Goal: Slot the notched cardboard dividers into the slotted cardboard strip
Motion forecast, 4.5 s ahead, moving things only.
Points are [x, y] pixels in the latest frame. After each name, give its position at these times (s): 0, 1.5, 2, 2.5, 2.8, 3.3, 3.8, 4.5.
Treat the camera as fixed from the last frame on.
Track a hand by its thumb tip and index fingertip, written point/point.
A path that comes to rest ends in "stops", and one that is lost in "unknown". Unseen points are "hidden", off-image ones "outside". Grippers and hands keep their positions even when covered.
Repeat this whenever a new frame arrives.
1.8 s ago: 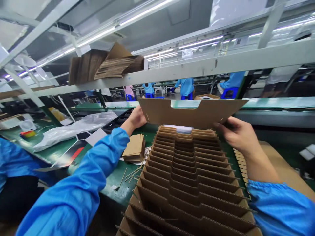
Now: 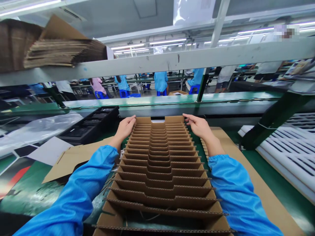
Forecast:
notched cardboard divider: [71, 159] [86, 141] [142, 133] [158, 105] [157, 106] [158, 112] [160, 113] [159, 116]
left hand: [137, 119]/[137, 120] [82, 152]/[90, 132] [123, 139]/[131, 126] unknown

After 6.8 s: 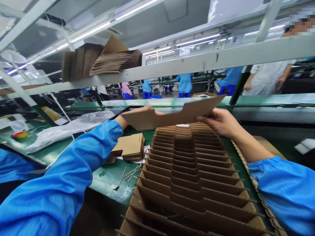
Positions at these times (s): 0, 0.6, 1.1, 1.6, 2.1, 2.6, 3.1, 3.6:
notched cardboard divider: [172, 115] [184, 107] [181, 112] [181, 116] [183, 118] [183, 116] [183, 116] [183, 122]
left hand: [152, 107]/[157, 114] [159, 113]/[157, 113] [162, 119]/[159, 119] [162, 119]/[160, 116] [160, 120]/[157, 109] [159, 119]/[160, 107] [159, 119]/[161, 111] [166, 118]/[164, 122]
right hand: [196, 119]/[196, 118] [206, 111]/[209, 110] [210, 117]/[210, 114] [210, 121]/[207, 120] [213, 121]/[209, 116] [212, 115]/[210, 107] [211, 114]/[208, 107] [214, 124]/[207, 122]

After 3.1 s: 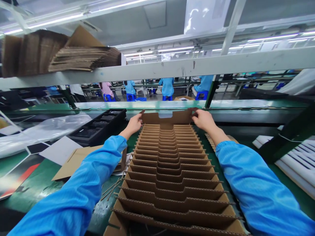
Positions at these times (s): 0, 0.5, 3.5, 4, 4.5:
notched cardboard divider: [76, 162] [76, 162] hidden hidden [174, 204]
left hand: [142, 122]/[144, 113] [149, 121]/[147, 125] outside outside outside
right hand: [191, 117]/[188, 110] [193, 126]/[188, 124] unknown

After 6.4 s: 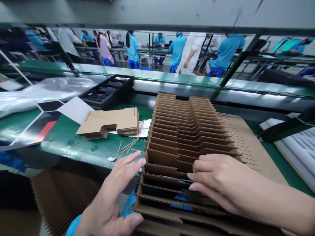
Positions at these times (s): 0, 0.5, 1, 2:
notched cardboard divider: [190, 174] [188, 170] [193, 147] [185, 155]
left hand: [139, 220]/[141, 164] [141, 228]/[148, 171] [140, 218]/[148, 171] [133, 225]/[146, 174]
right hand: [193, 178]/[201, 187] [174, 153]/[177, 160] [205, 135]/[201, 137] [184, 145]/[183, 151]

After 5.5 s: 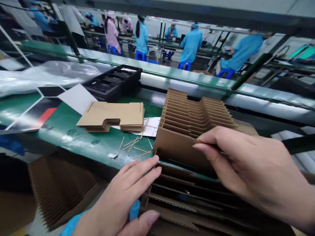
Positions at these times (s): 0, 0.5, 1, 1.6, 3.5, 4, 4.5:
notched cardboard divider: [197, 153] [211, 161] [228, 171] [208, 168] [209, 174] hidden hidden
cardboard divider grid with slotted strips: [197, 164] [197, 164] [197, 164] [197, 164] [201, 156] [199, 150] [195, 142]
left hand: [155, 213]/[165, 169] [155, 213]/[162, 170] [153, 208]/[161, 173] [159, 200]/[157, 161] [165, 194]/[174, 172] unknown

